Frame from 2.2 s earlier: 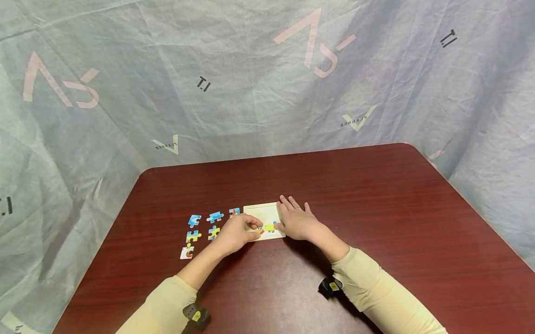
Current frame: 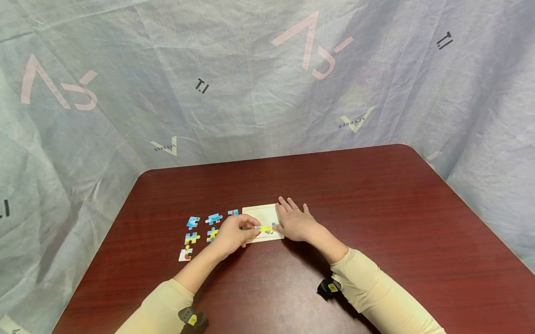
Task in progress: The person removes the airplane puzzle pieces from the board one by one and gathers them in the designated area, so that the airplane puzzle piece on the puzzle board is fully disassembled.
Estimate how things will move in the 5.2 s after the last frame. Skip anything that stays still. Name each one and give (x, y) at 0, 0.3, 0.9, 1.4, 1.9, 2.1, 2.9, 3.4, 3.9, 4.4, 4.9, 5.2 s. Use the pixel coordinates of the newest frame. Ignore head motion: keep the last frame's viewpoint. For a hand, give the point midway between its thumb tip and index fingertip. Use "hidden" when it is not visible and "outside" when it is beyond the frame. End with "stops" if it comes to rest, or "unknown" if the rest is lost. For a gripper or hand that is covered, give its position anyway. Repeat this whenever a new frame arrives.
yellow and white puzzle edge piece: (264, 230) (262, 231) (256, 231) (251, 234) (244, 236) (242, 237) (231, 238) (225, 240) (221, 241) (219, 244) (214, 247) (211, 249)
left hand: (263, 230) (262, 229) (255, 229) (250, 231) (244, 233) (242, 234) (232, 236) (225, 237) (222, 239) (220, 241) (215, 244) (213, 245)

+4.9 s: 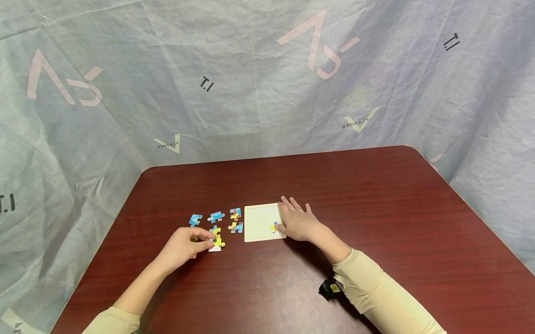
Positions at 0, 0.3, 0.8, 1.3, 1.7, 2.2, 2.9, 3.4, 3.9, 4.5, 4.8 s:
left hand: (218, 242) (215, 244) (214, 242) (214, 238) (221, 237) (233, 235) (245, 233) (251, 230) (258, 230) (266, 230) (269, 230)

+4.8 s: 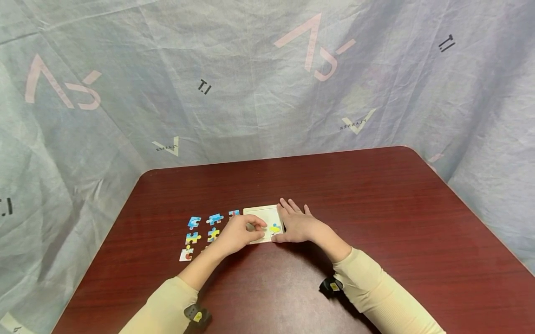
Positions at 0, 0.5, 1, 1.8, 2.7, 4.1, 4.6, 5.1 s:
yellow, blue and white puzzle corner piece: (276, 229) (276, 229) (276, 229) (275, 229) (274, 229) (266, 229) (260, 230) (254, 232)

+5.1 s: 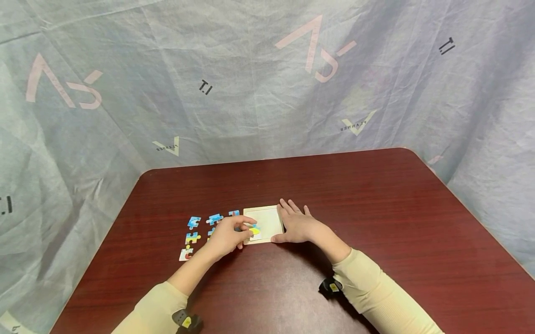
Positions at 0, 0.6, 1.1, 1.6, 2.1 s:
yellow, blue and white puzzle corner piece: (254, 232) (247, 233) (242, 236) (237, 239) (233, 241)
left hand: (258, 229) (251, 230) (244, 232) (240, 235) (236, 237)

